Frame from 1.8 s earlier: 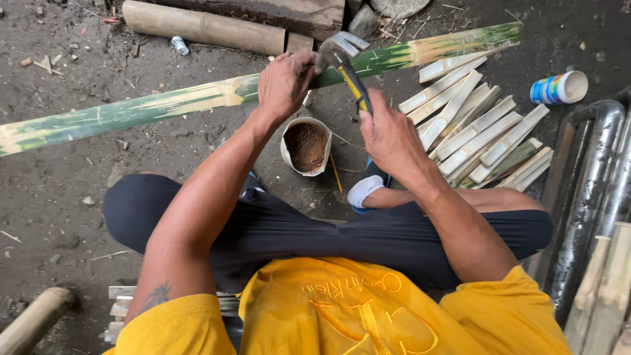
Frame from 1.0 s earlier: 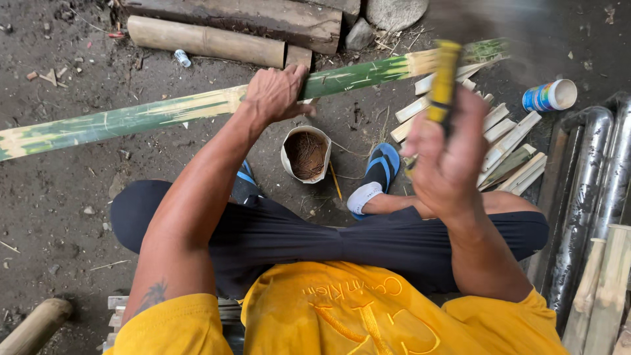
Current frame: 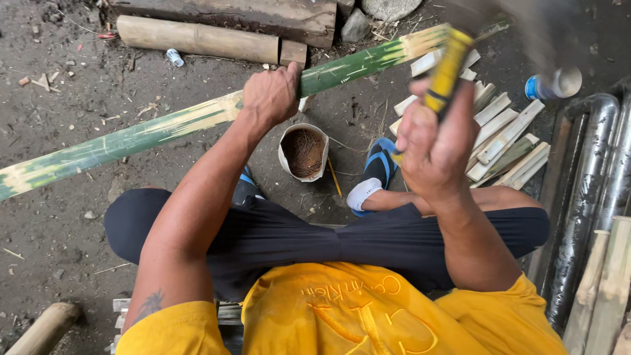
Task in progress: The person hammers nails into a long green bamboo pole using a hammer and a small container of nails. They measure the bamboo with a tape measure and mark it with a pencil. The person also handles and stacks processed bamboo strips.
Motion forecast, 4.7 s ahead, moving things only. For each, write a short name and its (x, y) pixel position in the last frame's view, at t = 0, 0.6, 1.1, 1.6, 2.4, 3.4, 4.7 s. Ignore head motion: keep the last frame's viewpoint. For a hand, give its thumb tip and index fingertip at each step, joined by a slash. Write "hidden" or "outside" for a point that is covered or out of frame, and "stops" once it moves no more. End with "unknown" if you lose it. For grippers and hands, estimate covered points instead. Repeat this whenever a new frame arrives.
long green bamboo pole: (246, 102) (248, 102) (250, 102) (248, 104) (280, 100) (298, 95) (282, 97)
yellow-handled claw hammer: (451, 67) (377, 94) (356, 101) (351, 87) (332, 60) (460, 43) (376, 149)
left hand: (303, 89)/(288, 79) (307, 93)/(291, 83) (295, 92)/(294, 82) (297, 94)/(292, 77) (309, 169)/(308, 171) (261, 126)/(264, 119) (278, 124)/(272, 116)
right hand: (415, 119)/(418, 104) (369, 118)/(374, 104) (358, 118)/(371, 115) (362, 108)/(371, 87) (356, 95)/(348, 55) (449, 53)/(463, 36) (398, 118)/(397, 114)

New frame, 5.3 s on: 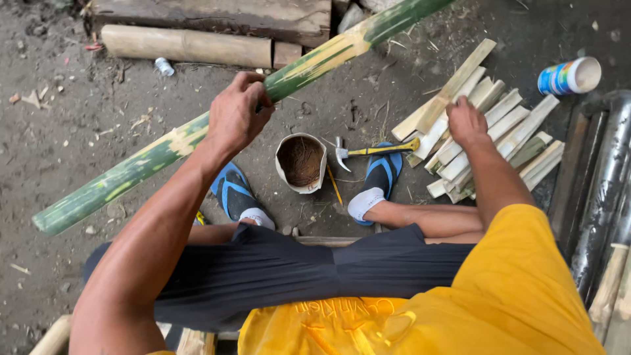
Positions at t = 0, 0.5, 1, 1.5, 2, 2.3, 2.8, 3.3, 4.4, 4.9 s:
long green bamboo pole: (261, 96) (273, 83) (250, 77) (237, 80) (246, 97) (244, 95) (242, 95) (241, 91) stops
yellow-handled claw hammer: (377, 150) (377, 150) (377, 150) (377, 150) (377, 150) (377, 150) (377, 150) (377, 150) (280, 90) (248, 89)
short pale bamboo strip: (445, 90) (443, 81) (404, 75) (266, 112) (254, 117) (256, 115) (249, 119) (241, 120) (233, 129) (227, 135)
left hand: (268, 108)/(265, 103) (266, 106)/(259, 101) (269, 85)/(263, 85) (282, 80)/(275, 71) (243, 116)/(234, 113) (242, 116)/(233, 113) (241, 116)/(231, 116) (245, 112)/(233, 114) (226, 83)/(226, 79) (231, 87)/(230, 80)
right hand: (457, 114)/(453, 109) (421, 124)/(416, 120) (396, 96)/(391, 74) (281, 110)/(277, 88) (265, 113)/(258, 103) (262, 109)/(257, 100) (253, 110)/(241, 102) (323, 115)/(328, 103) (312, 128)/(301, 66) (292, 125)/(265, 86)

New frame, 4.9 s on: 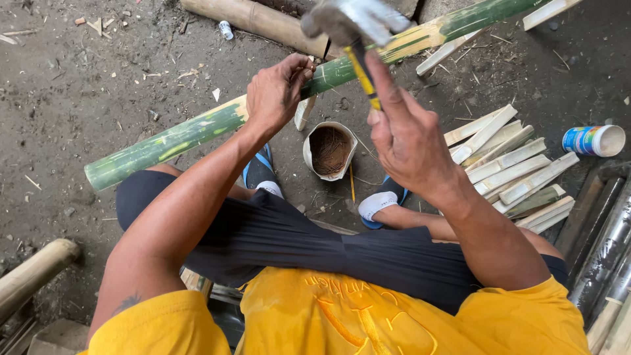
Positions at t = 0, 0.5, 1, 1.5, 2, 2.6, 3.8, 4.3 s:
long green bamboo pole: (320, 79) (324, 75) (325, 77) (323, 76) (351, 63) (352, 62) (354, 68) (361, 69)
yellow-handled claw hammer: (361, 69) (349, 72) (370, 83) (355, 65) (375, 66) (467, 69) (353, 36) (359, 53)
short pale bamboo strip: (305, 110) (306, 110) (304, 123) (299, 123) (300, 117) (302, 111) (302, 118) (305, 119)
left hand: (310, 72)/(310, 66) (311, 72)/(310, 66) (315, 99)/(306, 67) (313, 98)/(304, 67) (314, 97)/(303, 72) (302, 93)/(288, 82) (309, 106)/(297, 64) (347, 157)/(346, 155)
right hand: (374, 114)/(380, 69) (359, 111)/(355, 59) (375, 117)/(381, 63) (373, 106)/(378, 61) (381, 112)/(392, 67) (412, 104)/(465, 46) (354, 66)/(365, 26) (360, 71)/(369, 46)

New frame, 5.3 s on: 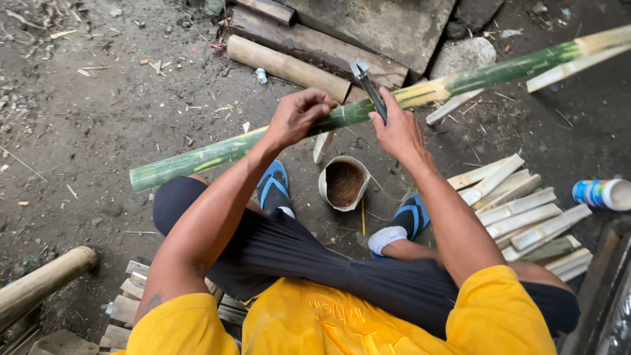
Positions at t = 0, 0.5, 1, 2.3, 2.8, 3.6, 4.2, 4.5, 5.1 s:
long green bamboo pole: (380, 105) (368, 102) (363, 104) (364, 103) (365, 106) (375, 106) (376, 94) (430, 90) (424, 105)
yellow-handled claw hammer: (373, 96) (369, 103) (350, 102) (364, 93) (380, 88) (405, 121) (491, 81) (548, 99) (420, 190)
short pale bamboo strip: (323, 145) (319, 143) (319, 140) (320, 142) (317, 147) (327, 143) (353, 125) (424, 109) (446, 125)
left hand: (332, 110)/(333, 106) (329, 108)/(329, 103) (329, 106)/(329, 100) (327, 129)/(318, 110) (328, 131)/(318, 112) (322, 143)/(316, 114) (317, 129)/(312, 99) (325, 122)/(318, 99) (341, 117)/(343, 105)
right hand: (374, 115)/(384, 88) (390, 136)/(394, 99) (377, 147)/(378, 118) (397, 134)/(404, 119) (406, 140)/(408, 133) (395, 132)/(401, 133) (496, 67)/(502, 66) (582, 72)/(576, 71) (402, 198)/(413, 200)

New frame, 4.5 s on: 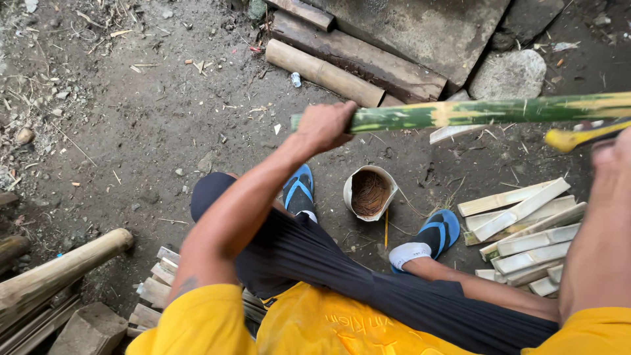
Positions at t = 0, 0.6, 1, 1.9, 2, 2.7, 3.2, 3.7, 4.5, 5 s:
long green bamboo pole: (463, 113) (454, 127) (444, 132) (460, 130) (463, 128) (467, 132) (510, 119) (495, 120) (485, 126) (477, 127)
yellow-handled claw hammer: (592, 133) (443, 212) (434, 214) stops
short pale bamboo strip: (456, 132) (476, 148) (481, 153) (480, 149) (485, 148) (482, 151) (479, 146) (475, 141) (474, 144) (469, 145)
short pale bamboo strip: (521, 209) (521, 209) (540, 212) (518, 203) (525, 201) (527, 187) (508, 142) (379, 143) (346, 152) (337, 142)
left hand: (352, 136)/(347, 113) (368, 132)/(371, 120) (364, 144)/(368, 127) (371, 150)/(371, 121) (369, 149)/(369, 119) (371, 150)/(371, 119) (372, 143)/(380, 107) (377, 159)/(382, 115) (357, 169)/(353, 139) (341, 156)/(338, 128)
right hand: outside/(624, 103) (421, 216)/(433, 220) (458, 235)/(484, 237) (496, 225)/(484, 215) (518, 226)/(493, 215) (488, 189)/(488, 192) (445, 153)/(458, 138) (356, 149)/(358, 145) (382, 140)/(373, 110) (372, 150)/(364, 120)

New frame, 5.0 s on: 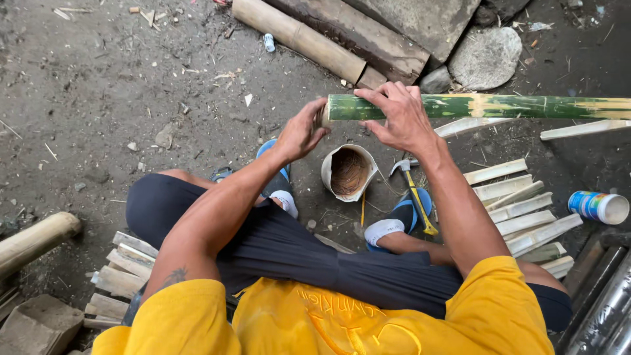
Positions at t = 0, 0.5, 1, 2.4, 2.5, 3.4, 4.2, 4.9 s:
long green bamboo pole: (480, 106) (475, 106) (472, 105) (508, 94) (512, 92) (490, 104) (478, 104) (468, 105)
short pale bamboo strip: (468, 125) (457, 124) (453, 123) (467, 112) (464, 111) (473, 127) (469, 128) (467, 128)
small nail: hidden hidden hidden hidden hidden (309, 86) (328, 92) (325, 95)
left hand: (327, 130)/(325, 97) (335, 123)/(337, 90) (338, 121)/(338, 90) (350, 188)/(346, 190) (348, 189)/(344, 191) (312, 89)/(316, 81) (327, 95)/(324, 87) (323, 99)/(321, 93)
right hand: (362, 125)/(355, 90) (362, 126)/(354, 93) (360, 124)/(353, 91) (368, 119)/(360, 84) (368, 119)/(359, 83) (360, 120)/(353, 88) (358, 119)/(349, 86) (410, 189)/(419, 179)

